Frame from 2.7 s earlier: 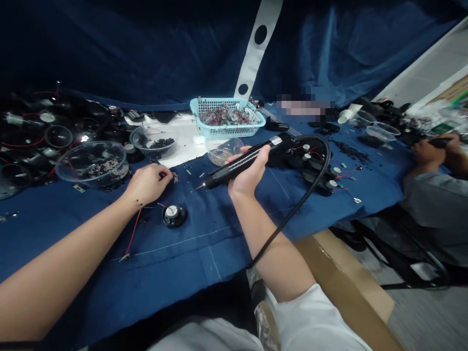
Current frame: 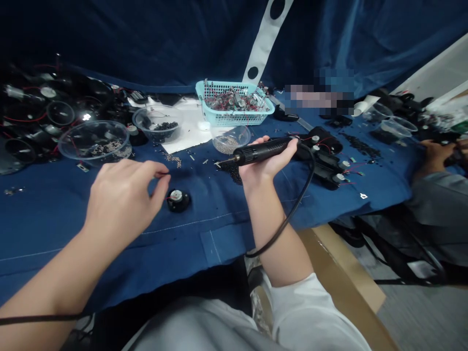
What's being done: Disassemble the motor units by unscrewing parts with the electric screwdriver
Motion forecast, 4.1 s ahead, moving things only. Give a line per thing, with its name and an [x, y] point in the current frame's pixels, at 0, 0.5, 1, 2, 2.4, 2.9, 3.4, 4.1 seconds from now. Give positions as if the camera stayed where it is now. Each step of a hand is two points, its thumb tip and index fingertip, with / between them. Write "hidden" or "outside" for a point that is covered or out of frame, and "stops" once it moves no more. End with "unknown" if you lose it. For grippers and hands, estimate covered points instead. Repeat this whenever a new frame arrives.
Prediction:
black corded electric screwdriver: hidden hidden [254, 152] [246, 150] [240, 149] [232, 153] [184, 132] [185, 147]
tiny screw: hidden hidden [194, 179] [185, 197] hidden hidden hidden hidden
left hand: [164, 176]/[164, 174] [170, 216]/[181, 212] [179, 203]/[179, 205] [176, 205]/[178, 206] [177, 204]/[176, 204] [177, 202]/[178, 204] [170, 203]/[172, 202] [180, 208]/[183, 186]

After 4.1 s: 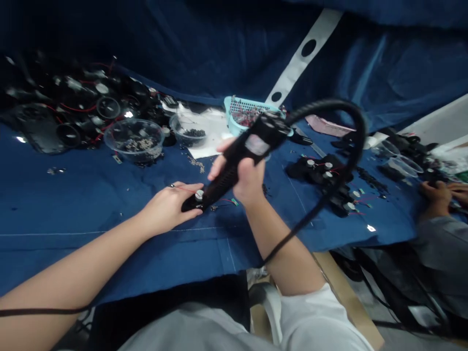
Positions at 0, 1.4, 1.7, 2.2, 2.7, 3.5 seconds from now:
black corded electric screwdriver: [241, 159] [251, 159] [255, 161] [257, 163] [258, 162] [260, 159]
black plastic housing: hidden [136, 103] [118, 89] [158, 197] [177, 202] [176, 207]
left hand: [201, 210]/[205, 190] [150, 98]/[137, 104] [121, 97]/[106, 89] [166, 206]/[158, 195] [184, 214]/[190, 207] [188, 219]/[190, 209]
right hand: [246, 156]/[221, 149] [242, 150]/[238, 149] [253, 148]/[242, 149] [264, 147]/[242, 150] [267, 146]/[243, 149] [259, 147]/[242, 155]

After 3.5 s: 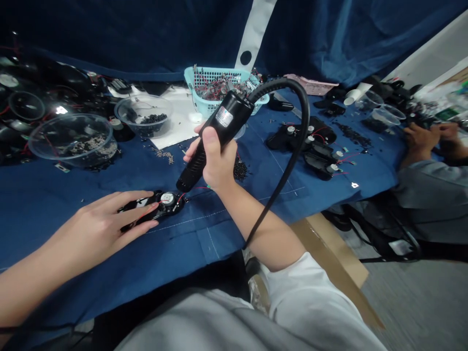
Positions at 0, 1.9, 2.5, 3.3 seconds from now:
black corded electric screwdriver: [215, 139] hidden [236, 162] [237, 180]
tiny screw: hidden hidden [83, 227] [98, 227]
left hand: [153, 223]/[159, 209] [203, 167]/[200, 168] [73, 222]/[51, 223] [96, 237]/[80, 229]

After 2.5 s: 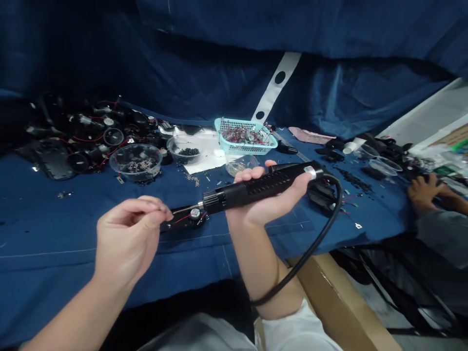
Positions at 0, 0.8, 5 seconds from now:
black corded electric screwdriver: [260, 187] [263, 197] hidden
left hand: [170, 209]/[155, 209] [175, 221]/[161, 217] [196, 228]/[197, 211]
right hand: [317, 173]/[268, 165] [320, 189]/[269, 172] unknown

